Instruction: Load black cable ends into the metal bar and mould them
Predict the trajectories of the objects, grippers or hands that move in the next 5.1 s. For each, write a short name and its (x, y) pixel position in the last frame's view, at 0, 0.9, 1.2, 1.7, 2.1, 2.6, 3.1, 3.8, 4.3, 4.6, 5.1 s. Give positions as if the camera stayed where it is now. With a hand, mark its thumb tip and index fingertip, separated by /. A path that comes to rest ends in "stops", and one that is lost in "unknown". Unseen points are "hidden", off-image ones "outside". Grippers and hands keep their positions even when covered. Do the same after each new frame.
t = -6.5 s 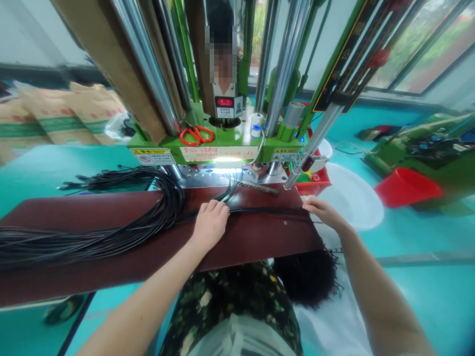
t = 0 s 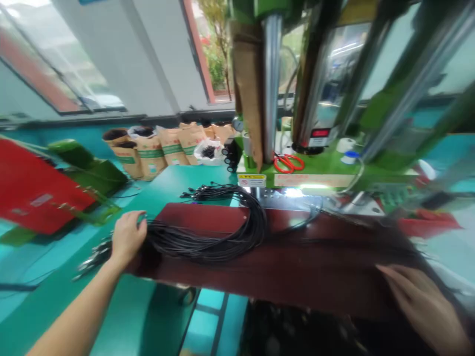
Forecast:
metal bar with pegs: (349, 220) (349, 220) (349, 220) (349, 220) (349, 220) (349, 220) (349, 220) (349, 220) (349, 220) (349, 220) (348, 234)
bunch of black cables with metal plugs: (319, 243) (319, 243) (319, 243) (319, 243) (319, 243) (338, 247) (344, 248) (352, 352) (354, 354) (343, 341) (327, 336)
left hand: (147, 222)/(148, 216) (293, 254)/(295, 249) (301, 254)/(304, 246) (324, 255)/(325, 253) (324, 251)/(324, 253) (325, 249)/(327, 249) (337, 259)/(340, 253) (395, 336)/(388, 334) (382, 293)/(383, 312) (362, 273)/(361, 285) (351, 265)/(339, 268)

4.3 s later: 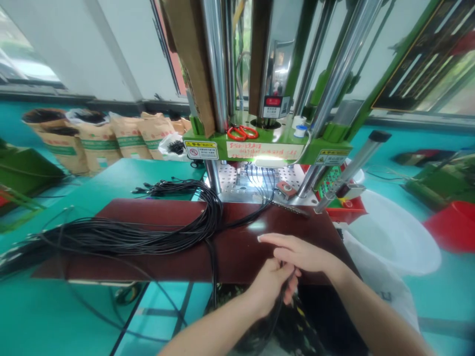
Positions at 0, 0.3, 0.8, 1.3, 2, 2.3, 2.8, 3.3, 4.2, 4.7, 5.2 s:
metal bar with pegs: (290, 208) (290, 208) (288, 220) (296, 231) (297, 232) (294, 233) (289, 233) (291, 232) (288, 238) stops
bunch of black cables with metal plugs: (275, 311) (269, 304) (254, 309) (270, 305) (268, 299) (270, 295) (267, 295) (267, 288) (267, 287) (265, 291) (262, 285)
left hand: (296, 259)/(298, 274) (286, 247)/(287, 257) (280, 242)/(274, 247) (302, 255)/(296, 258) (293, 244)/(291, 251) (295, 247)/(292, 254) (292, 246)/(291, 253) (290, 242)/(282, 250) (281, 238)/(275, 244) (278, 237)/(273, 244) (273, 235)/(267, 243)
right hand: (273, 251)/(258, 242) (280, 224)/(269, 221) (299, 235)/(295, 233) (305, 239)/(301, 257) (305, 242)/(297, 232) (303, 243)/(296, 234) (298, 246)/(292, 235) (300, 244)/(293, 235) (298, 247)/(290, 238) stops

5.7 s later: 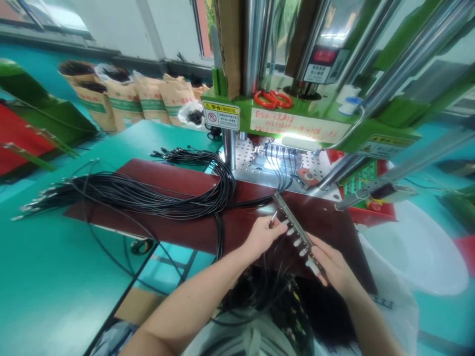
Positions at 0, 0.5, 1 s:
left hand: (289, 224)/(278, 232) (284, 219)/(277, 227) (281, 215)/(275, 227)

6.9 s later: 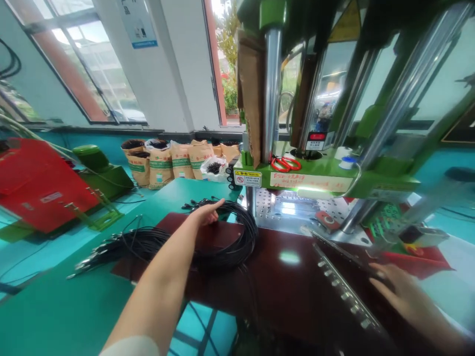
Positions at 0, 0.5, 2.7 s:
bunch of black cables with metal plugs: (297, 314) (309, 320) (297, 251)
left hand: (225, 199)/(218, 208) (313, 348)/(312, 337) (281, 208)/(282, 203)
right hand: (370, 281)/(366, 272) (390, 310)/(374, 301) (314, 207)/(311, 208)

